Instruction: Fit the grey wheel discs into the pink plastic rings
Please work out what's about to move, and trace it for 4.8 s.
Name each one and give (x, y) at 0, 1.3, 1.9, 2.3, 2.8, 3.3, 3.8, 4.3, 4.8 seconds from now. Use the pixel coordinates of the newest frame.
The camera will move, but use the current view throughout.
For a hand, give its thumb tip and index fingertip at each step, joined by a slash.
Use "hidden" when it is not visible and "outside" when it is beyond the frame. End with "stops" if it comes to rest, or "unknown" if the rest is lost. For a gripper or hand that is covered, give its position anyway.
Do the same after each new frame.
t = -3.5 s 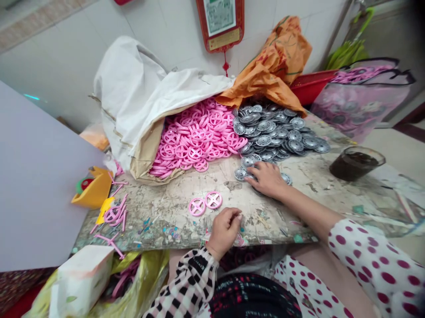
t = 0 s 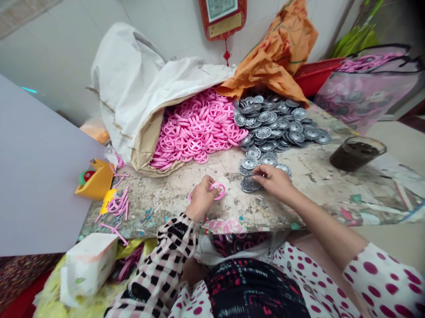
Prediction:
pink spoked ring: (217, 190) (243, 241) hidden hidden hidden hidden hidden hidden hidden
pink spoked ring: (191, 195) (191, 195) (198, 196) (229, 202) (232, 212) (236, 241) hidden hidden hidden
grey wheel disc: (259, 176) (244, 243) hidden hidden hidden hidden hidden hidden hidden
grey wheel disc: (248, 185) (248, 185) (246, 184) (231, 200) (233, 215) hidden hidden hidden hidden
left hand: (220, 189)/(215, 184) (209, 197)/(210, 194) (202, 199)/(202, 199) (226, 199)/(223, 198) (234, 209)/(226, 208) (206, 178)/(206, 172) (208, 163)/(208, 161) (210, 187)/(209, 182) (219, 201)/(220, 197)
right hand: (252, 177)/(251, 177) (246, 234)/(240, 237) (250, 189)/(241, 187) (236, 195)/(231, 193) (236, 205)/(233, 204) (231, 228)/(227, 219) (233, 216)/(229, 217) (223, 203)/(222, 191) (237, 182)/(236, 179)

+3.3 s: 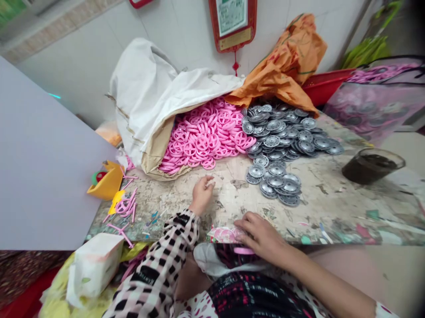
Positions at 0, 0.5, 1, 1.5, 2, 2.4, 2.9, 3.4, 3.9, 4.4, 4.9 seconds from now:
pink spoked ring: hidden hidden (226, 203) (231, 200) (230, 197) (233, 201) (231, 207) (241, 207) (235, 208) hidden hidden
pink spoked ring: hidden hidden (212, 186) (210, 193) stops
grey wheel disc: hidden hidden hidden hidden (254, 174) (239, 202) (235, 204) (242, 212) (235, 211) hidden hidden
left hand: (213, 183)/(213, 178) (216, 169)/(215, 167) (217, 193)/(216, 188) (226, 208)/(227, 203) (227, 207)/(230, 208) (234, 203)/(230, 201) (238, 207)/(227, 202) (242, 207)/(237, 205) (235, 208)/(237, 205) (209, 202)/(207, 191) (212, 196)/(205, 191)
right hand: (238, 236)/(234, 227) (241, 224)/(236, 225) (230, 210)/(229, 198) (245, 190)/(243, 186) (251, 177)/(254, 169) (240, 212)/(233, 194) (241, 214)/(233, 198) (245, 207)/(242, 200) (241, 211)/(244, 207) (240, 255)/(235, 257) (254, 179)/(256, 176)

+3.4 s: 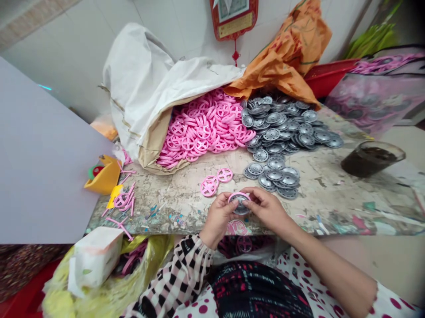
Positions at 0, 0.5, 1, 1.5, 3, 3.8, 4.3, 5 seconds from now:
pink spoked ring: (209, 187) (209, 187) (209, 187) (208, 188) (236, 238) hidden hidden hidden
pink spoked ring: hidden hidden hidden (211, 182) (211, 182) (215, 188) (226, 195) (235, 208)
grey wheel disc: hidden hidden hidden (253, 170) (237, 240) hidden hidden hidden
grey wheel disc: hidden hidden hidden hidden hidden (270, 173) (245, 193) (236, 212)
left hand: (240, 200)/(235, 199) (233, 201)/(235, 198) (207, 196)/(205, 185) (210, 190)/(203, 185) (224, 205)/(221, 200) (217, 194)/(212, 183) (231, 199)/(224, 193) (235, 206)/(234, 207)
right hand: (243, 200)/(240, 193) (239, 204)/(242, 200) (237, 246)/(233, 249) (252, 173)/(254, 169) (239, 230)/(231, 230) (267, 176)/(270, 167) (246, 187)/(248, 183) (236, 205)/(236, 203)

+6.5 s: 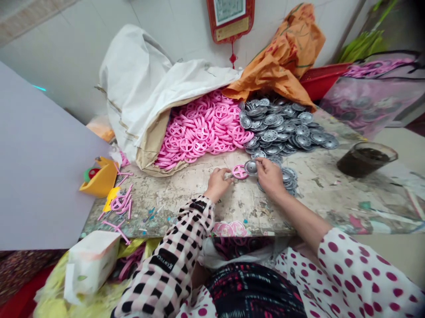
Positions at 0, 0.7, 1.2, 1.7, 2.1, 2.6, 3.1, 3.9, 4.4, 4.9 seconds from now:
pink spoked ring: (239, 171) (233, 203) (232, 207) (237, 233) hidden hidden hidden hidden hidden hidden
grey wheel disc: (251, 167) (234, 199) (232, 210) (237, 233) hidden hidden hidden hidden hidden hidden
left hand: (233, 179)/(231, 172) (228, 208)/(226, 203) (231, 216)/(228, 205) (232, 230)/(230, 211) (226, 219)/(226, 209) (217, 149)/(213, 136) (233, 138)/(222, 131) (217, 181)/(226, 171) (227, 189)/(231, 180) (226, 193)/(227, 191)
right hand: (257, 163)/(253, 160) (236, 195)/(234, 191) (234, 208)/(232, 205) (237, 228)/(232, 227) (248, 201)/(246, 187) (256, 188)/(256, 176) (257, 187)/(257, 176) (258, 188)/(258, 177) (270, 180)/(269, 173) (258, 189)/(258, 177)

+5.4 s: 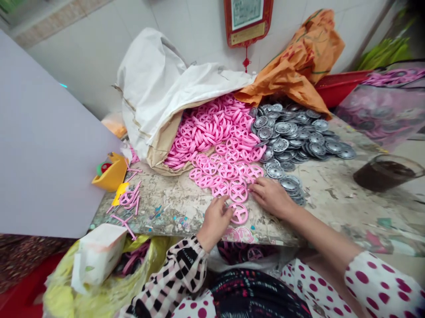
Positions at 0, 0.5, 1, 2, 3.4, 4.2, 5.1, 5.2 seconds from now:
pink spoked ring: (238, 192) (238, 192) (238, 192) (238, 192) (238, 192) (241, 204) (244, 212) (244, 215)
grey wheel disc: hidden hidden hidden hidden (272, 193) (270, 194) (244, 217) (244, 220)
pink plastic scrap: hidden (196, 198) (131, 196) hidden hidden hidden hidden hidden
left hand: (233, 209)/(230, 197) (196, 196)/(194, 196) (146, 193)/(137, 187) (243, 224)/(237, 205) (234, 206)/(238, 203) (236, 204)/(232, 204) (244, 212)/(237, 210) (242, 212)/(237, 208)
right hand: (251, 192)/(249, 191) (258, 203)/(255, 196) (283, 195)/(280, 192) (288, 183)/(292, 179) (254, 221)/(249, 218) (265, 195)/(263, 188) (244, 212)/(243, 208) (244, 216)/(242, 212)

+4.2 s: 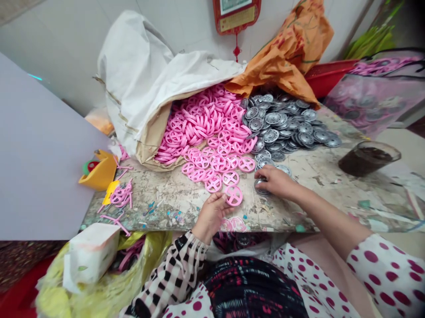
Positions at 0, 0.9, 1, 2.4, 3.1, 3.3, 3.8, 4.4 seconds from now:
pink spoked ring: (233, 195) (236, 203) (236, 206) hidden hidden hidden hidden hidden
pink spoked ring: (213, 183) (213, 183) (213, 183) (221, 199) hidden hidden hidden hidden
pink spoked ring: (230, 178) (230, 178) (230, 178) (230, 178) (230, 178) (230, 178) (225, 199) (223, 206)
grey wheel disc: (261, 185) (236, 208) (236, 211) hidden hidden hidden hidden hidden
grey wheel disc: hidden (262, 187) (262, 187) (221, 202) hidden hidden hidden hidden
grey wheel disc: hidden (280, 178) (280, 178) (280, 178) (280, 178) (280, 178) (280, 177) (224, 204)
left hand: (228, 195)/(225, 197) (235, 203)/(229, 201) (234, 203)/(229, 200) (224, 210)/(218, 198) (210, 192)/(213, 188) (210, 186)/(209, 183) (222, 209)/(223, 209) (229, 215)/(220, 203)
right hand: (257, 185)/(255, 180) (236, 203)/(235, 199) (236, 207)/(234, 203) (225, 200)/(223, 195) (226, 241)/(223, 237) (242, 203)/(239, 197) (278, 176)/(277, 173) (226, 199)/(223, 197)

